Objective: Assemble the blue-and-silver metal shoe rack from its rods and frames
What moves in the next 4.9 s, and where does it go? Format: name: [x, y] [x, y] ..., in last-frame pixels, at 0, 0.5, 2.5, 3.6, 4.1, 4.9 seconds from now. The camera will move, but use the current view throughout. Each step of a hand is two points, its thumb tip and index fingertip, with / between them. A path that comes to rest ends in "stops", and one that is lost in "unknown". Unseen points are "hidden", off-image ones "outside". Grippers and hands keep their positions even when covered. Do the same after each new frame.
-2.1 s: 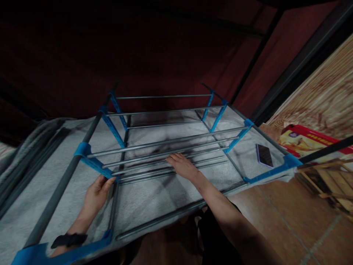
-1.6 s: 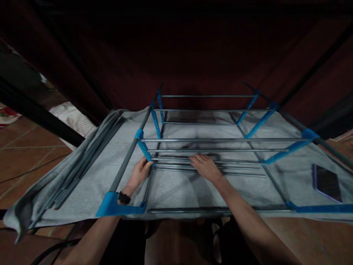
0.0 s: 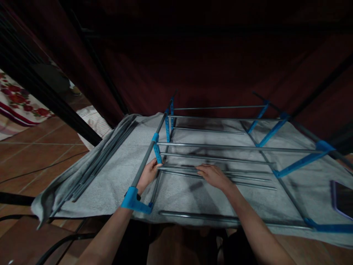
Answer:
blue-and-silver shoe rack frame: [226, 149] [227, 152] [227, 152] [234, 158] stops
silver metal rod: [216, 175] [221, 193] outside outside outside [277, 253]
left hand: [162, 165]/[163, 164] [157, 169]/[158, 163] [121, 232]/[114, 219] [120, 208]/[133, 186] [124, 211]/[139, 192] [125, 210]/[141, 195]
right hand: [199, 172]/[195, 172] [206, 192]/[201, 188] [219, 233]/[216, 232] [200, 223]/[208, 221] [199, 219]/[207, 217] [198, 211]/[205, 214]

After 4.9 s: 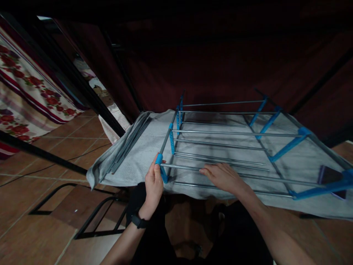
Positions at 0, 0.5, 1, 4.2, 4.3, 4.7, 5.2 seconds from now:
blue-and-silver shoe rack frame: [229, 138] [227, 139] [220, 139] [232, 136] [232, 136] [232, 136] [226, 137]
silver metal rod: [240, 176] [239, 175] [238, 177] [209, 172] [210, 171] stops
left hand: [157, 165]/[163, 161] [156, 165]/[159, 157] [157, 166]/[160, 157] [306, 193]/[310, 186] [297, 189]/[303, 187] [312, 181]/[316, 178] [321, 183]/[331, 179]
right hand: [200, 170]/[205, 176] [203, 173]/[207, 172] [206, 175]/[208, 173] unknown

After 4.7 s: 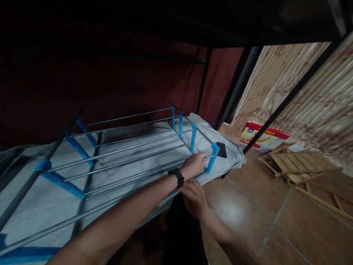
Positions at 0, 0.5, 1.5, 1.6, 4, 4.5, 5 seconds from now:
silver metal rod: [149, 188] [148, 188] [149, 188] [149, 188] [167, 182] stops
silver metal rod: [151, 207] [151, 207] [151, 207] [151, 207] [151, 207] [151, 207] [158, 203]
left hand: [205, 162]/[207, 158] [208, 162]/[212, 156] [208, 158]/[212, 156] [208, 158]/[212, 156] [62, 261]/[66, 244] [66, 264]/[71, 248] [70, 259]/[74, 251]
right hand: [185, 190]/[177, 189] [214, 148]/[211, 146] [216, 148]/[209, 149] [216, 148]/[209, 149] unknown

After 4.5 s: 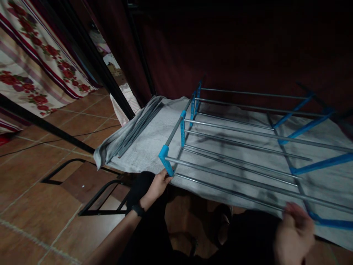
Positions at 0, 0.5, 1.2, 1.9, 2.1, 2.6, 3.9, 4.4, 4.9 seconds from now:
blue-and-silver shoe rack frame: [243, 136] [245, 138] [243, 137] [245, 138] [245, 137] [246, 138] [246, 135] [251, 138] [251, 137]
silver metal rod: [234, 194] [239, 195] [244, 196] [244, 195] [244, 195] [245, 196] [240, 190] [244, 194] [244, 194]
left hand: [171, 177]/[174, 171] [173, 177]/[175, 173] [176, 176]/[178, 173] [184, 179]/[180, 172] [184, 179]/[180, 172] [186, 181]/[181, 172] [185, 175]/[181, 176] [187, 176]/[182, 173] [190, 174]/[183, 172]

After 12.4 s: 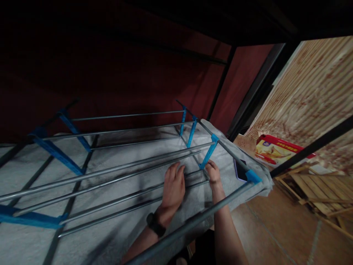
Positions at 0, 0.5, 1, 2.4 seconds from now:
silver metal rod: [143, 192] [145, 191] [151, 189] [147, 190]
left hand: [181, 174]/[186, 167] [192, 176]/[196, 174] [195, 176]/[198, 174] [202, 174]/[203, 170]
right hand: [207, 164]/[205, 161] [204, 166]/[202, 165] [203, 164]/[204, 170] [203, 164]/[203, 166]

